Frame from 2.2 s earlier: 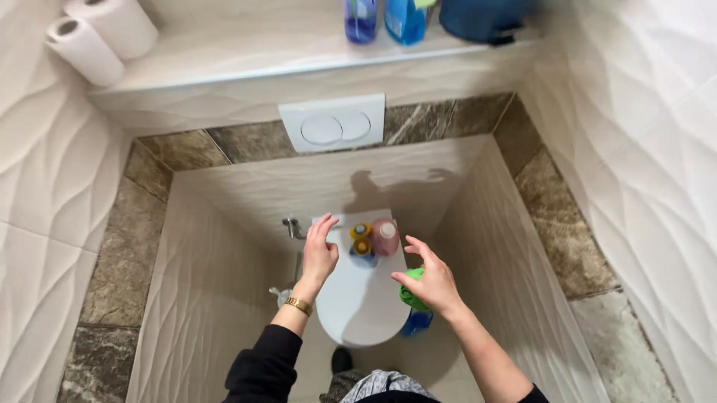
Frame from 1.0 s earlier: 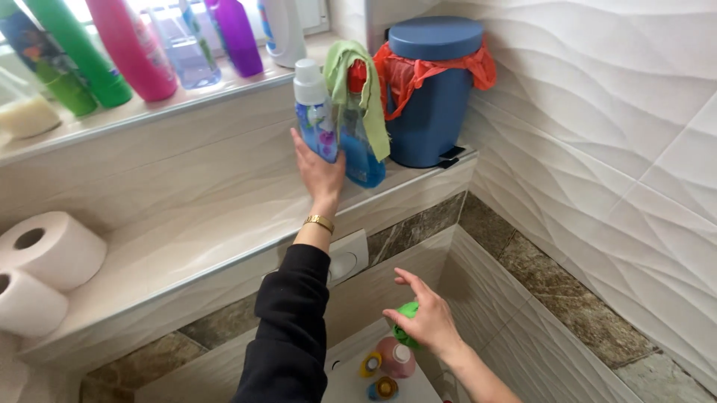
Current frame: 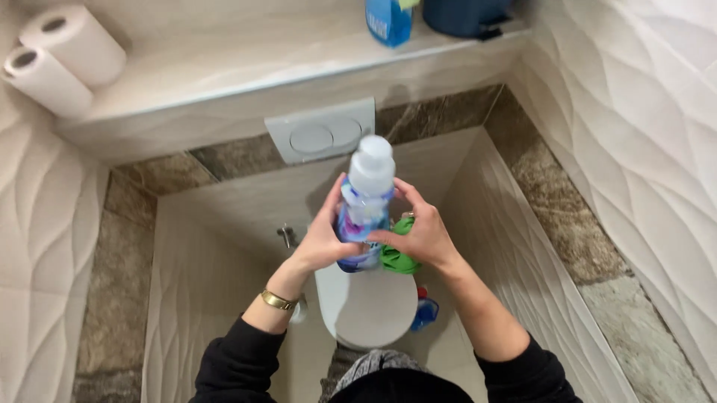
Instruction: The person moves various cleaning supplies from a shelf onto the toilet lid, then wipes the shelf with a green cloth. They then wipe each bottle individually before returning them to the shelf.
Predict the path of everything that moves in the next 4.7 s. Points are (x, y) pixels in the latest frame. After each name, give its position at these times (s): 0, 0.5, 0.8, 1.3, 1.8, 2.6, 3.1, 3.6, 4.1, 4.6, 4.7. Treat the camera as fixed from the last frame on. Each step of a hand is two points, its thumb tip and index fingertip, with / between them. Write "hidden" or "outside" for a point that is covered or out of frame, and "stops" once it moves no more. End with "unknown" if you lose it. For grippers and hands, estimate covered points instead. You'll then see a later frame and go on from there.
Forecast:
floral blue fabric softener bottle with white cap: (364, 207) (394, 273) (386, 285) (380, 281) stops
blue spray bottle with red trigger: (388, 16) (388, 16) (388, 16) (388, 16) (388, 16) (388, 16) (388, 16) (388, 16) (388, 16) outside outside
pale green rag: (408, 3) (408, 3) (408, 3) (408, 3) (408, 3) (408, 3) (408, 3) (408, 3) (408, 3) outside outside
bright green cloth: (399, 249) (409, 294) (400, 299) (417, 310) (416, 306) (414, 299) (408, 285) (397, 228) (383, 166) (397, 176) (392, 178)
left hand: (368, 248)/(345, 175) (393, 309)/(381, 237) (394, 303)/(393, 265) (385, 291)/(382, 270) (381, 287)/(378, 267) (382, 290)/(368, 264) (362, 280)/(359, 258) (338, 194)/(327, 169) outside outside outside
right hand: (367, 243)/(389, 181) (383, 292)/(397, 253) (379, 304)/(389, 270) (404, 308)/(413, 269) (403, 306)/(413, 271) (401, 299)/(411, 262) (394, 279)/(405, 238) (380, 217)/(399, 170) (371, 156)/(403, 114) (387, 161)/(422, 128) (381, 164)/(414, 129)

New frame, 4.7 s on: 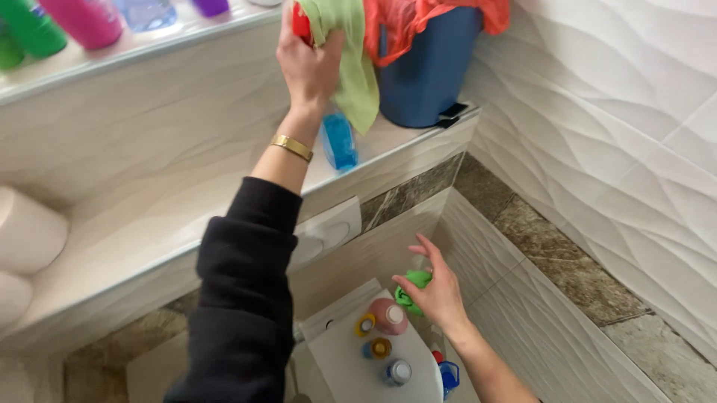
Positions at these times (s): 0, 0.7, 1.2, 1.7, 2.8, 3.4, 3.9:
blue spray bottle with red trigger: (334, 112) outside outside (323, 390) (347, 371) (351, 379) (355, 387)
pale green rag: (348, 50) (299, 338) (334, 380) (375, 342) (379, 347) (379, 346) (394, 277)
bright green cloth: (412, 291) (409, 377) (371, 385) (398, 379) (404, 382) (425, 384) (461, 327)
left hand: (334, 34)/(316, 26) (307, 357)/(284, 335) (337, 393)/(322, 367) (333, 383)/(321, 371) (361, 389)/(337, 365) (398, 389)/(359, 327) (398, 267)/(383, 257)
right hand: (396, 278)/(419, 234) (386, 377)/(385, 313) (355, 369)/(352, 361) (390, 353)/(395, 347) (396, 354)/(401, 348) (405, 357)/(403, 346) (442, 300)/(452, 268)

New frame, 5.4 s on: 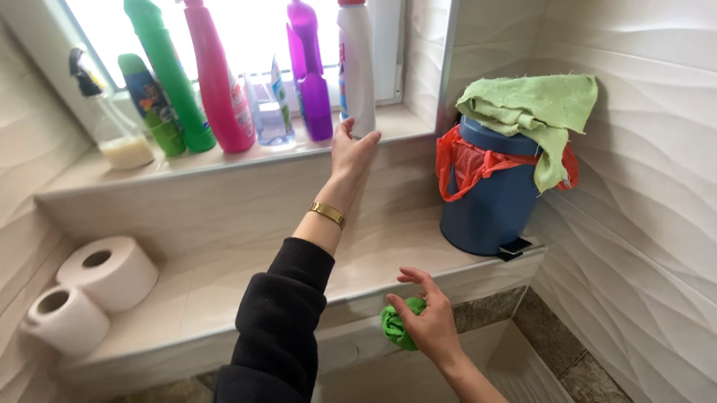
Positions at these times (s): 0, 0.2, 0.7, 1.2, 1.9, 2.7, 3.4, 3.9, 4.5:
bright green cloth: (401, 322) (399, 319) (416, 335) outside outside outside outside outside outside
white detergent bottle with red cap: (356, 69) (356, 69) (360, 88) (419, 334) outside outside outside outside outside
left hand: (378, 133)/(355, 119) (385, 102)/(351, 91) (363, 90)/(365, 100) outside/(424, 384) outside outside outside outside outside
right hand: (391, 298)/(400, 272) (392, 293)/(404, 270) (412, 309)/(422, 286) (418, 396)/(422, 384) outside outside outside outside outside

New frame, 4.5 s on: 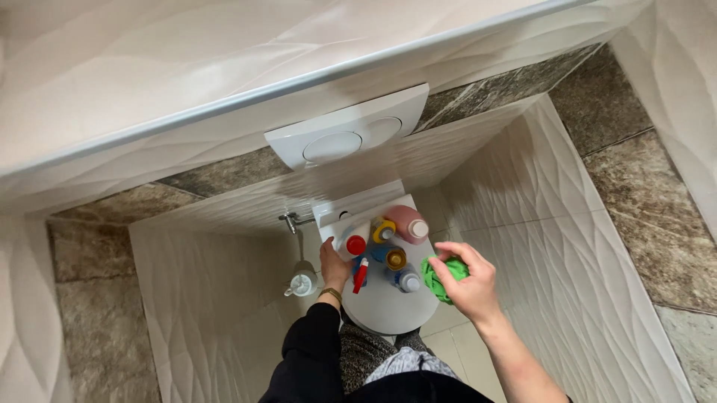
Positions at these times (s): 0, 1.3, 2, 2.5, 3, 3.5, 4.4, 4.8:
bright green cloth: (444, 278) (469, 139) outside (447, 30) (505, 226) (526, 316) (466, 334) (452, 338)
purple bottle with red cap: hidden hidden hidden hidden (524, 156) (528, 358) (464, 333) (403, 340)
left hand: (352, 260)/(331, 238) outside unknown
right hand: (433, 258)/(437, 247) (428, 117)/(437, 90) outside outside (472, 213)/(497, 190) (494, 305)/(514, 308) (473, 330)/(475, 311) (440, 339)/(428, 306)

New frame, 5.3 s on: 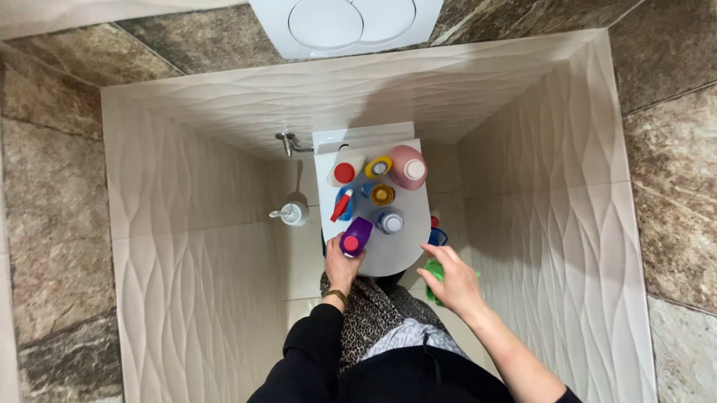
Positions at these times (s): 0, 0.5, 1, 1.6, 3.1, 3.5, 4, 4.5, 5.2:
bright green cloth: (434, 280) (436, 275) (424, 272) (409, 271) outside outside (352, 90) (402, 257) (533, 327)
clear spray bottle with green trigger: hidden hidden hidden hidden hidden hidden outside (393, 165) (380, 246)
left hand: (364, 253)/(344, 234) (362, 247)/(335, 222) (355, 262)/(331, 226) (307, 259)/(300, 233) unknown
right hand: (420, 274)/(420, 247) (421, 266)/(423, 242) (407, 263)/(409, 238) (390, 258)/(391, 232) outside outside (298, 39)/outside (344, 232)/(394, 158) (480, 382)/(527, 274)

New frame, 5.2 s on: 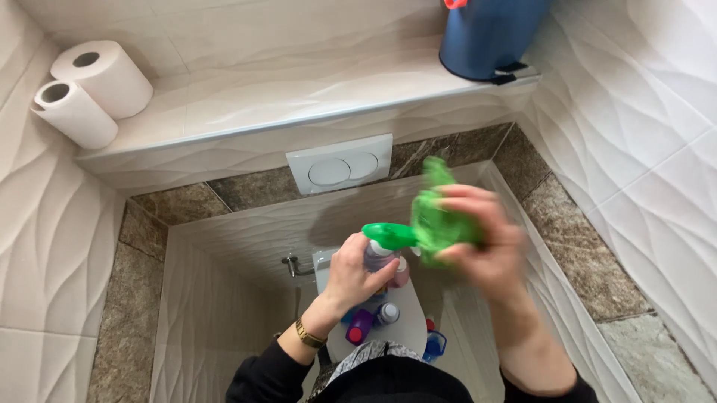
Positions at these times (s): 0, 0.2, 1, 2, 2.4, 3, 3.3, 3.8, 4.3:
bright green cloth: (444, 218) (384, 241) (381, 247) (371, 232) (382, 237) (384, 243) (383, 247) (390, 248) (388, 244)
clear spray bottle with green trigger: (383, 252) (374, 256) (329, 238) (321, 227) (347, 223) (345, 231) (344, 230) (369, 208) (366, 202)
left hand: (397, 262)/(378, 239) (397, 268)/(382, 256) (345, 244)/(330, 225) (334, 235)/(324, 223) (353, 229)/(349, 219) (351, 244)/(340, 236) (352, 238)/(344, 234) (368, 216)/(369, 207) (356, 220)/(362, 205)
right hand: (431, 243)/(438, 205) (366, 233)/(375, 228) (364, 247)/(376, 229) (362, 221)/(366, 216) (376, 225)/(381, 221) (377, 231)/(382, 228) (376, 234)/(381, 231) (383, 235)/(388, 232) (382, 231)/(388, 227)

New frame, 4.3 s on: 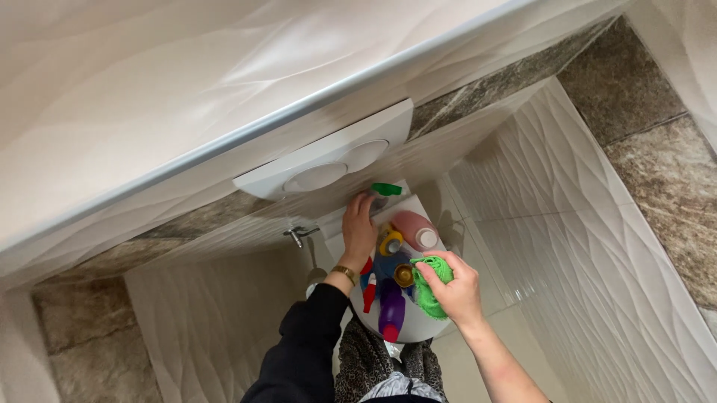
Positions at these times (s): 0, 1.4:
bright green cloth: (431, 284) (161, 287)
clear spray bottle with green trigger: (381, 197) outside
right hand: (419, 264)/(425, 256) (89, 295)/(98, 231)

